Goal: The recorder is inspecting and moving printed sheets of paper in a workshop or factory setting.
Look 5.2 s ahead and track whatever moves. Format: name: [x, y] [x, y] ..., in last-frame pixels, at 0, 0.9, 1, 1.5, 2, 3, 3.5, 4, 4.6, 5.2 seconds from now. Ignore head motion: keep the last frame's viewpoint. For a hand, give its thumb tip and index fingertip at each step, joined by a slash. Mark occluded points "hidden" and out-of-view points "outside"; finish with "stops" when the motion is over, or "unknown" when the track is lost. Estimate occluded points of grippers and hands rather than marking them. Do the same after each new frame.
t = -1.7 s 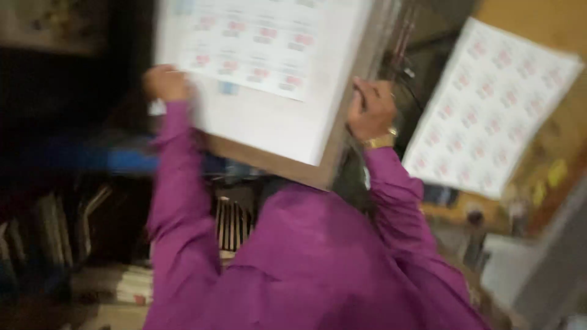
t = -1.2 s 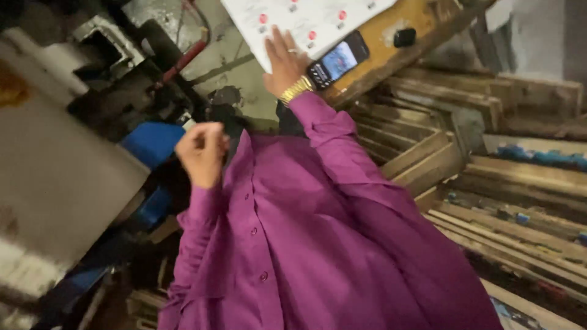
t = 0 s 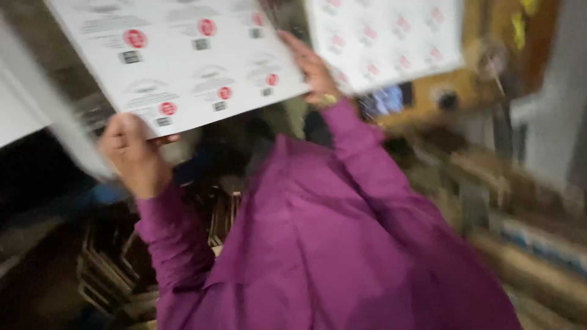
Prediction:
printed label sheet: [174, 50] [68, 70] [17, 97] hidden hidden hidden hidden hidden hidden hidden
printed label sheet: [385, 32] [385, 32] [385, 32] [370, 57] [362, 52] [58, 37] outside stops
printed label sheet: hidden hidden hidden hidden hidden outside outside [357, 34] [353, 38] [158, 12]
left hand: [136, 111]/[154, 111] [54, 125]/[51, 127] [27, 148]/[28, 142] [278, 130]/[278, 125] [318, 70]/[321, 71] [81, 82]/[85, 88] [14, 176]/[23, 170] [293, 113]/[296, 112] [320, 64]/[322, 64] [100, 94]/[114, 93]
right hand: [295, 62]/[282, 35] [152, 69]/[118, 44] [213, 59]/[190, 34] [314, 93]/[322, 63] [367, 71]/[380, 53] [165, 43]/[152, 13] [266, 55]/[261, 28] [307, 87]/[318, 51] [400, 70]/[429, 51] [231, 24]/outside

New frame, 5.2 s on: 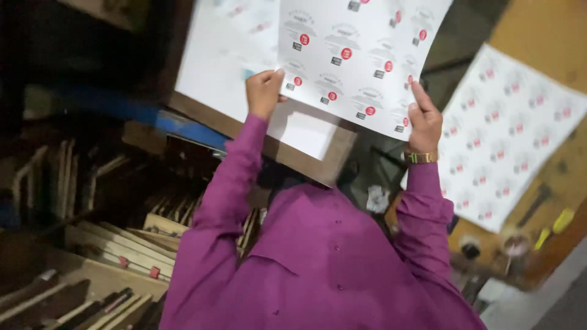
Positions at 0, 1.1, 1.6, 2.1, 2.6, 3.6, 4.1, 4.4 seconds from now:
printed label sheet: [500, 133] [460, 177] [465, 168] [457, 154] [327, 34] hidden hidden hidden
printed label sheet: hidden hidden hidden [491, 200] [491, 200] [451, 167] [453, 160] [453, 152]
left hand: [283, 70]/[287, 75] [375, 178]/[377, 174] [397, 141]/[388, 154] [437, 138]/[439, 131] [255, 47]/[251, 51] [378, 179]/[379, 179] [409, 156]/[406, 162] [439, 146]/[440, 144]
right hand: [411, 105]/[416, 85] [394, 173]/[423, 161] [412, 181]/[423, 180] [449, 195]/[463, 186] [368, 81]/[377, 60] [395, 169]/[417, 156] [435, 182]/[451, 175] [444, 197]/[456, 191]

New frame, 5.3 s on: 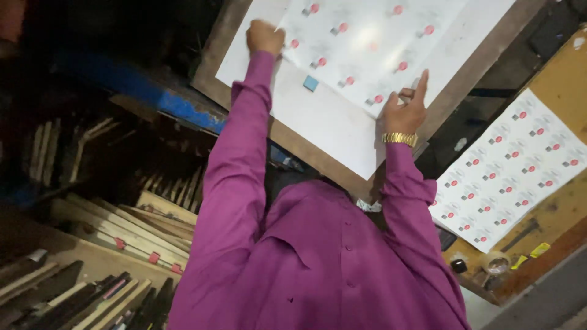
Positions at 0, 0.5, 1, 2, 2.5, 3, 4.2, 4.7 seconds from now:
printed label sheet: [367, 41] hidden hidden [340, 52] hidden hidden hidden hidden
printed label sheet: [504, 170] [504, 170] [486, 209] [450, 100] [366, 42] hidden hidden hidden
printed label sheet: hidden hidden hidden [511, 175] [511, 175] [475, 190] [473, 150] [413, 27]
left hand: [280, 31]/[275, 34] [341, 149]/[342, 153] [405, 200]/[400, 200] [369, 116]/[369, 120] [265, 35]/[258, 33] outside [474, 178]/[474, 174] [314, 37]/[308, 39]
right hand: [397, 96]/[432, 69] [427, 182]/[460, 178] [430, 196]/[450, 188] [479, 158]/[484, 137] [398, 106]/[414, 85] [423, 185]/[454, 177] [442, 200]/[449, 185] [441, 93]/[457, 72]

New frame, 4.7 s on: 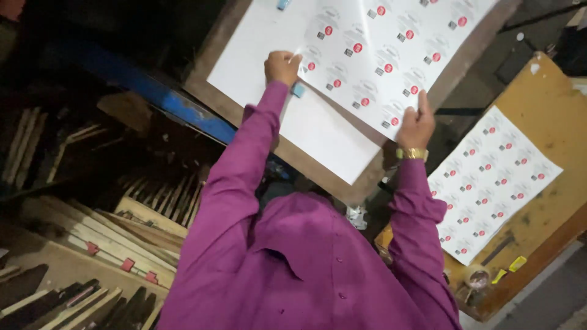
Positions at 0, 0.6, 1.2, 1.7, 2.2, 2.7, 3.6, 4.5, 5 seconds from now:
printed label sheet: [385, 50] [295, 20] [295, 20] [295, 20] [295, 20] hidden hidden hidden hidden
printed label sheet: [486, 183] [486, 183] [438, 200] [437, 190] [436, 103] [359, 39] hidden hidden hidden
printed label sheet: hidden hidden hidden hidden [492, 179] [492, 179] [433, 193] [459, 152] [377, 18]
left hand: [299, 55]/[293, 57] [247, 52]/[248, 51] [397, 219]/[394, 220] [413, 191]/[406, 195] [384, 127]/[381, 132] [275, 32]/[266, 31] [401, 206]/[395, 208] [431, 166]/[427, 171] [290, 27]/[281, 28]
right hand: [411, 109]/[424, 91] [414, 147]/[430, 132] [402, 201]/[415, 195] [421, 215]/[435, 216] [454, 177]/[455, 161] [380, 88]/[397, 71] [399, 196]/[423, 188] [442, 197]/[444, 180] [396, 79]/[406, 63]

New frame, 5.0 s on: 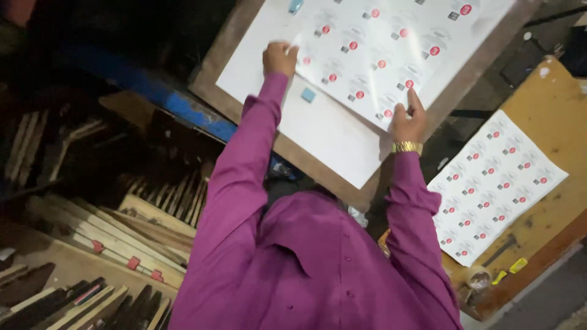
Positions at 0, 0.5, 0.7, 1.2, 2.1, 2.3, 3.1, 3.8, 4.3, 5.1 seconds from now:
printed label sheet: [385, 46] [306, 27] [306, 27] [306, 27] [306, 27] [306, 27] hidden hidden hidden hidden
printed label sheet: [491, 185] [491, 185] [491, 185] [433, 198] [424, 108] [395, 52] hidden hidden hidden hidden
printed label sheet: hidden hidden hidden hidden [516, 206] [516, 206] [516, 206] [477, 222] [488, 219] [366, 37]
left hand: [297, 47]/[289, 47] [245, 61]/[249, 51] [336, 147]/[323, 165] [399, 206]/[392, 209] [388, 139]/[383, 142] [314, 71]/[308, 78] [331, 133]/[332, 134] [400, 193]/[392, 201] [476, 212]/[474, 203] [282, 31]/[275, 32]
right hand: [401, 104]/[411, 88] [419, 155]/[432, 141] [414, 200]/[442, 194] [408, 205]/[420, 198] [462, 177]/[464, 160] [434, 125]/[442, 109] [413, 197]/[439, 190] [422, 235]/[427, 234] [442, 238]/[448, 229] [389, 94]/[405, 76]

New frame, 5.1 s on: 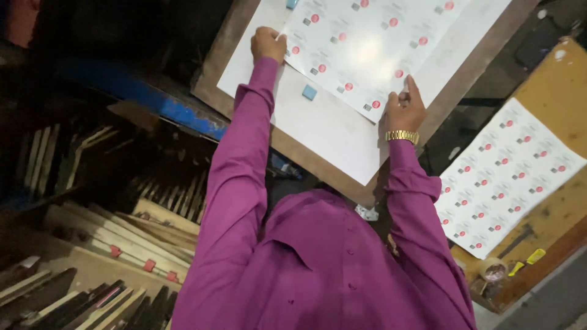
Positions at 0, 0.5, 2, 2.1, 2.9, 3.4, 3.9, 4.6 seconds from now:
printed label sheet: [367, 41] hidden [325, 57] [325, 57] hidden hidden hidden hidden
printed label sheet: [504, 176] [504, 176] [445, 128] [419, 94] hidden hidden hidden [302, 35]
printed label sheet: hidden hidden [556, 217] [556, 217] [556, 217] [533, 246] [539, 250] [460, 91]
left hand: [284, 38]/[277, 40] [303, 153]/[310, 151] [384, 137]/[382, 141] [337, 101]/[337, 105] [216, 51]/[223, 54] [408, 211]/[406, 211] [419, 186]/[407, 183] [347, 75]/[345, 85]
right hand: [393, 95]/[409, 77] [422, 176]/[439, 164] [460, 174]/[461, 157] [452, 151]/[458, 133] [422, 157]/[442, 144] [415, 198]/[434, 189] [466, 243]/[472, 245] [468, 130]/[475, 112]

